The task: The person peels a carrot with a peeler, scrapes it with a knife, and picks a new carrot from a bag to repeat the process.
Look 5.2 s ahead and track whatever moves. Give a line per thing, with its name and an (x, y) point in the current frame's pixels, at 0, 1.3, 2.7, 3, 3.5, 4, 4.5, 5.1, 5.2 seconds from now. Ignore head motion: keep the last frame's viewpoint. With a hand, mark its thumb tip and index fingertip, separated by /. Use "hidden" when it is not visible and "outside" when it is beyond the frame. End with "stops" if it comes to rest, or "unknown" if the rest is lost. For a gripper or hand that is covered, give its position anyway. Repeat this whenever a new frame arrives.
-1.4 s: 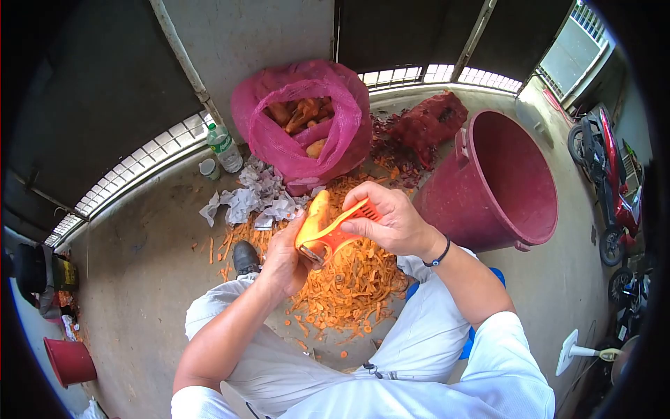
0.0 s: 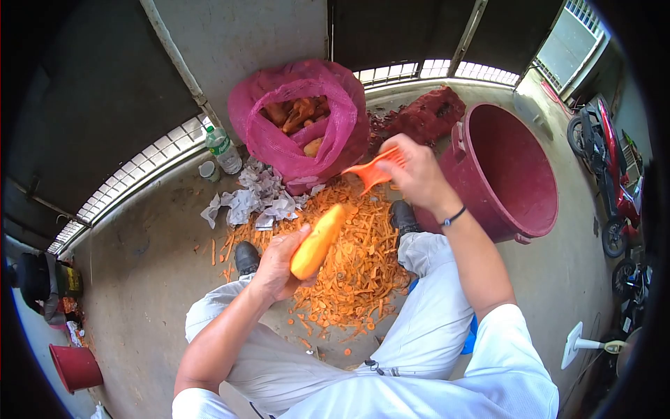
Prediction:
orange peeler: (375, 169) (381, 164) (353, 199) (368, 183) (356, 198) (330, 238) (380, 172) (328, 243) (329, 243)
left hand: (305, 226)/(322, 239) (306, 226)/(322, 241) (304, 224)/(322, 237) (298, 221)/(321, 225) (306, 228)/(325, 238) (302, 226)/(320, 232) (303, 231)/(322, 239) (305, 226)/(320, 230) (307, 227)/(323, 228)
right hand: (382, 162)/(384, 153) (386, 153)/(391, 147) (355, 195)/(359, 181) (374, 174)/(380, 162) (363, 191)/(365, 177) (334, 236)/(335, 218) (386, 166)/(388, 156) (333, 238)/(333, 219) (333, 237)/(333, 219)

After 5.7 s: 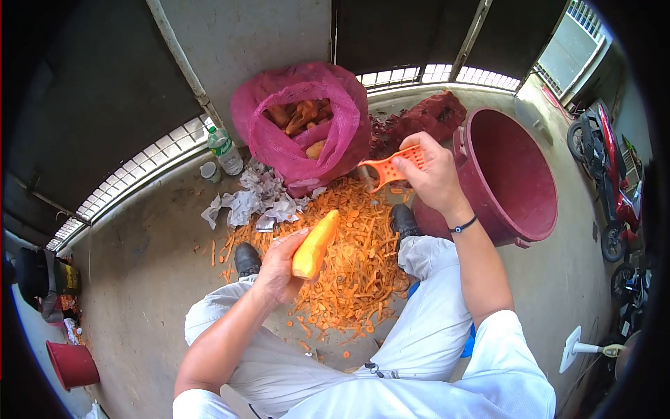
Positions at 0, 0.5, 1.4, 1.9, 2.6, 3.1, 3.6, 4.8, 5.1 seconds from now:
peeled carrot: (315, 245) (318, 259) (319, 247) (314, 246) (319, 250) (307, 242) (316, 248) (320, 256) (318, 249)
orange peeler: (392, 168) (351, 212) (388, 172) (361, 211) (377, 183) (387, 182) (337, 233) (362, 199) (358, 207)
left hand: (305, 227)/(320, 231) (313, 234)/(326, 237) (308, 227)/(325, 235) (305, 227)/(323, 235) (310, 235)/(324, 234) (297, 227)/(314, 227) (306, 232)/(319, 233) (311, 239)/(331, 246) (309, 234)/(328, 238)
right hand: (398, 159)/(403, 150) (356, 211)/(360, 194) (395, 166)/(399, 155) (361, 208)/(365, 191) (380, 178)/(387, 166) (395, 171)/(396, 164) (338, 234)/(343, 212) (366, 196)/(372, 180) (357, 207)/(364, 190)

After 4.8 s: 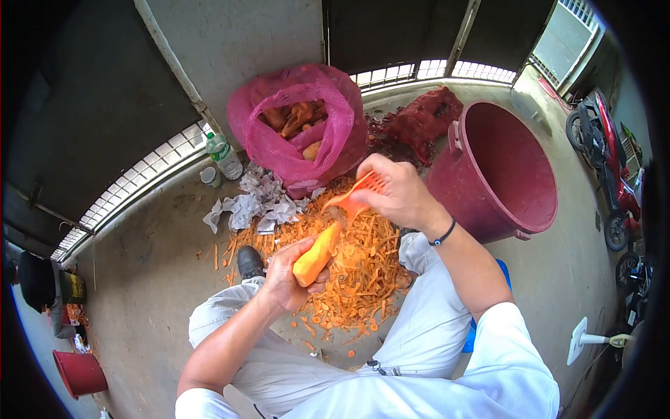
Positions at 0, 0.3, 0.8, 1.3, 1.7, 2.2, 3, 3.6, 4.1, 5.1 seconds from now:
peeled carrot: (316, 255) (315, 248) (313, 254) (314, 245) (320, 255) (320, 256) (311, 247) (301, 237) (313, 245) (306, 231)
orange peeler: (355, 197) (350, 205) (347, 209) (353, 204) (361, 194) (352, 211) (375, 175) (349, 214) (328, 231) (374, 177)
left hand: (307, 238)/(327, 244) (305, 234)/(324, 236) (307, 234)/(324, 235) (304, 226)/(324, 229) (311, 238)/(329, 243) (315, 239)/(330, 241) (299, 235)/(318, 238) (289, 227)/(307, 227) (299, 235)/(317, 235) (301, 228)/(305, 218)
right hand: (358, 194)/(364, 178) (348, 205)/(356, 188) (351, 208)/(358, 190) (350, 204)/(359, 188) (360, 197)/(366, 179) (350, 211)/(360, 193) (372, 170)/(384, 156) (348, 218)/(354, 196) (333, 235)/(335, 214) (374, 171)/(381, 155)

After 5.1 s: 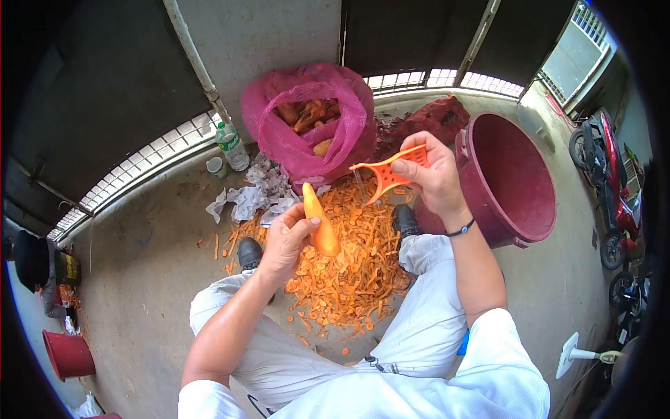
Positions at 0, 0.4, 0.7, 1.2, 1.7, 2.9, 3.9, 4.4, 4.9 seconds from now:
peeled carrot: (319, 221) (310, 227) (303, 233) (320, 255) (317, 258) (347, 282) (329, 269) (328, 255) (318, 256)
orange peeler: (390, 173) (410, 173) (482, 241) (483, 253) (389, 203) (371, 264) (501, 253) (470, 306) (470, 306)
left hand: (316, 217)/(319, 208) (310, 226)/(307, 205) (312, 237)/(307, 212) (332, 247)/(333, 219) (327, 268)/(330, 242) (365, 282)/(369, 265) (338, 253)/(344, 242) (326, 235)/(334, 225) (320, 234)/(324, 229)
right hand: (390, 167)/(397, 152) (418, 167)/(425, 161) (487, 243)/(492, 236) (485, 258)/(489, 244) (404, 193)/(398, 187) (380, 264)/(380, 257) (503, 261)/(507, 251) (490, 294)/(492, 287) (487, 294)/(491, 284)

